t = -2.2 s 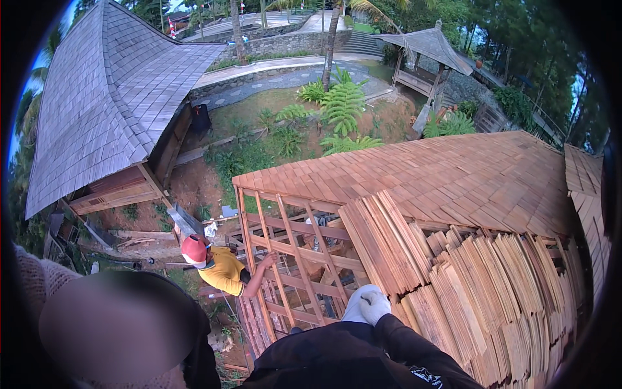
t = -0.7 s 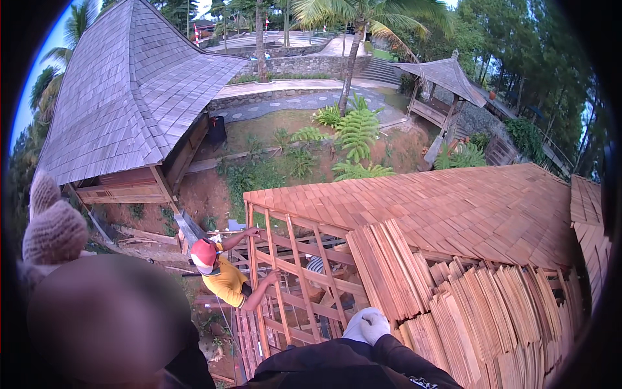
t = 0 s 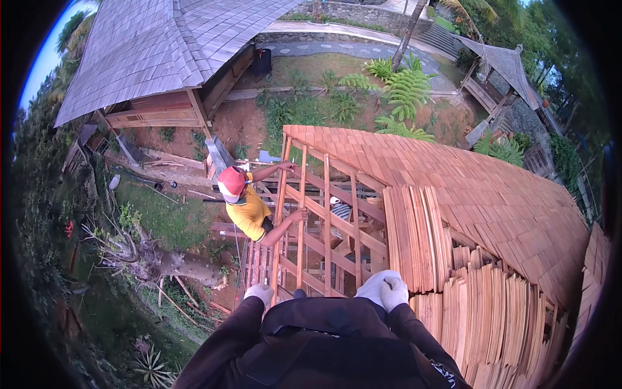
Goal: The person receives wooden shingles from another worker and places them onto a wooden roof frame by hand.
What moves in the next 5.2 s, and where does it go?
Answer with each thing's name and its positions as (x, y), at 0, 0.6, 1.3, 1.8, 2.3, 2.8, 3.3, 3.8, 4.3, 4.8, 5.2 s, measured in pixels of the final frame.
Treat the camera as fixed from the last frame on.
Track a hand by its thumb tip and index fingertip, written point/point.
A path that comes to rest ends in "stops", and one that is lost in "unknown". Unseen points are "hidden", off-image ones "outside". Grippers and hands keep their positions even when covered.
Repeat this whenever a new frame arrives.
left hand: (272, 289)/(268, 290) (273, 285)/(273, 288) (266, 290)/(265, 293) (265, 287)/(265, 287) (266, 291)/(267, 286) (265, 281)/(261, 280) (272, 288)/(271, 287) stops

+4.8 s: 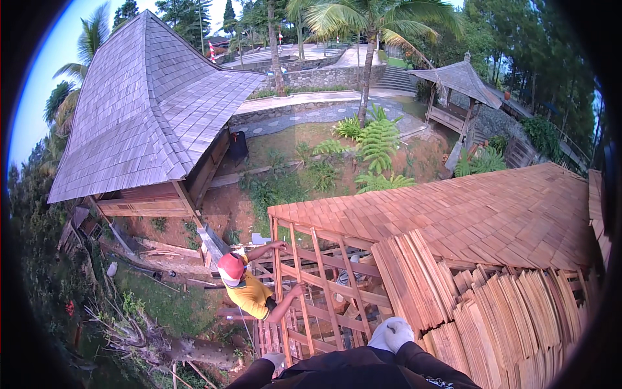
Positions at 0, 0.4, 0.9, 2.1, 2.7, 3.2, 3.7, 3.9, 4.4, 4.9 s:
left hand: (285, 359)/(284, 357) (281, 359)/(283, 357) (283, 359)/(284, 356) (283, 358)/(281, 358) (266, 359)/(264, 357) (291, 343)/(291, 346) (279, 354)/(280, 356) (287, 357)/(285, 358) (286, 368)/(286, 367) (295, 361)/(295, 361)
right hand: (387, 330)/(390, 326) (387, 330)/(393, 323) (388, 330)/(396, 322) (389, 333)/(408, 316) (386, 334)/(396, 323) (393, 341)/(402, 332) (394, 339)/(405, 330) (394, 336)/(404, 328) (394, 330)/(401, 321) (396, 335)/(404, 325)

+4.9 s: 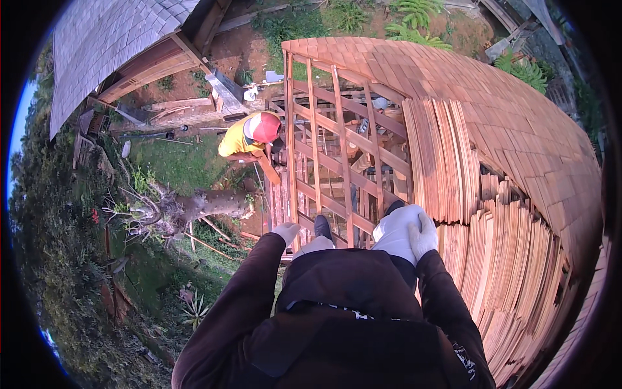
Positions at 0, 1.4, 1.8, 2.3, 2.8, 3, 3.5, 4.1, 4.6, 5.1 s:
bundle of wooden shingles: (269, 169) (269, 169) (287, 193) (327, 202) (351, 197) (394, 176) (500, 241) (506, 253) (497, 256) (500, 256)
left hand: (296, 228)/(297, 227) (257, 196)/(269, 202) (281, 206)/(292, 205) (322, 222)/(320, 220) (340, 225)/(334, 207) (370, 223)/(370, 188) (430, 179)/(432, 162) (341, 177)/(340, 172) (334, 184)/(332, 179) (336, 188)/(333, 185)
right hand: (412, 224)/(422, 213) (356, 171)/(354, 174) (289, 195)/(302, 185) (322, 193)/(320, 200) (342, 194)/(339, 196) (387, 182)/(374, 176) (487, 244)/(485, 239) (504, 254)/(498, 254) (481, 260)/(479, 270) (471, 244)/(489, 251)

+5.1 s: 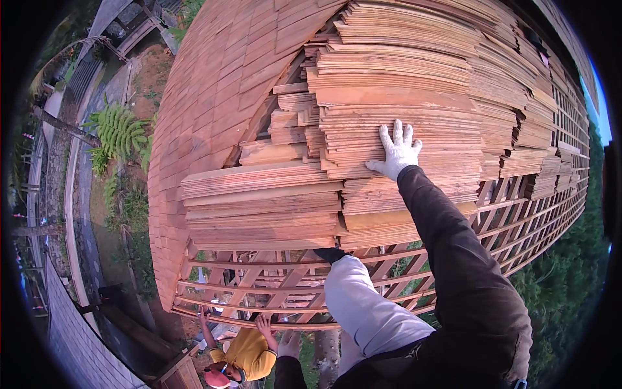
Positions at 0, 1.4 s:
left hand: (297, 332)/(295, 328) (317, 365)/(322, 361)
right hand: (373, 164)/(386, 125) (304, 325)/(287, 303)

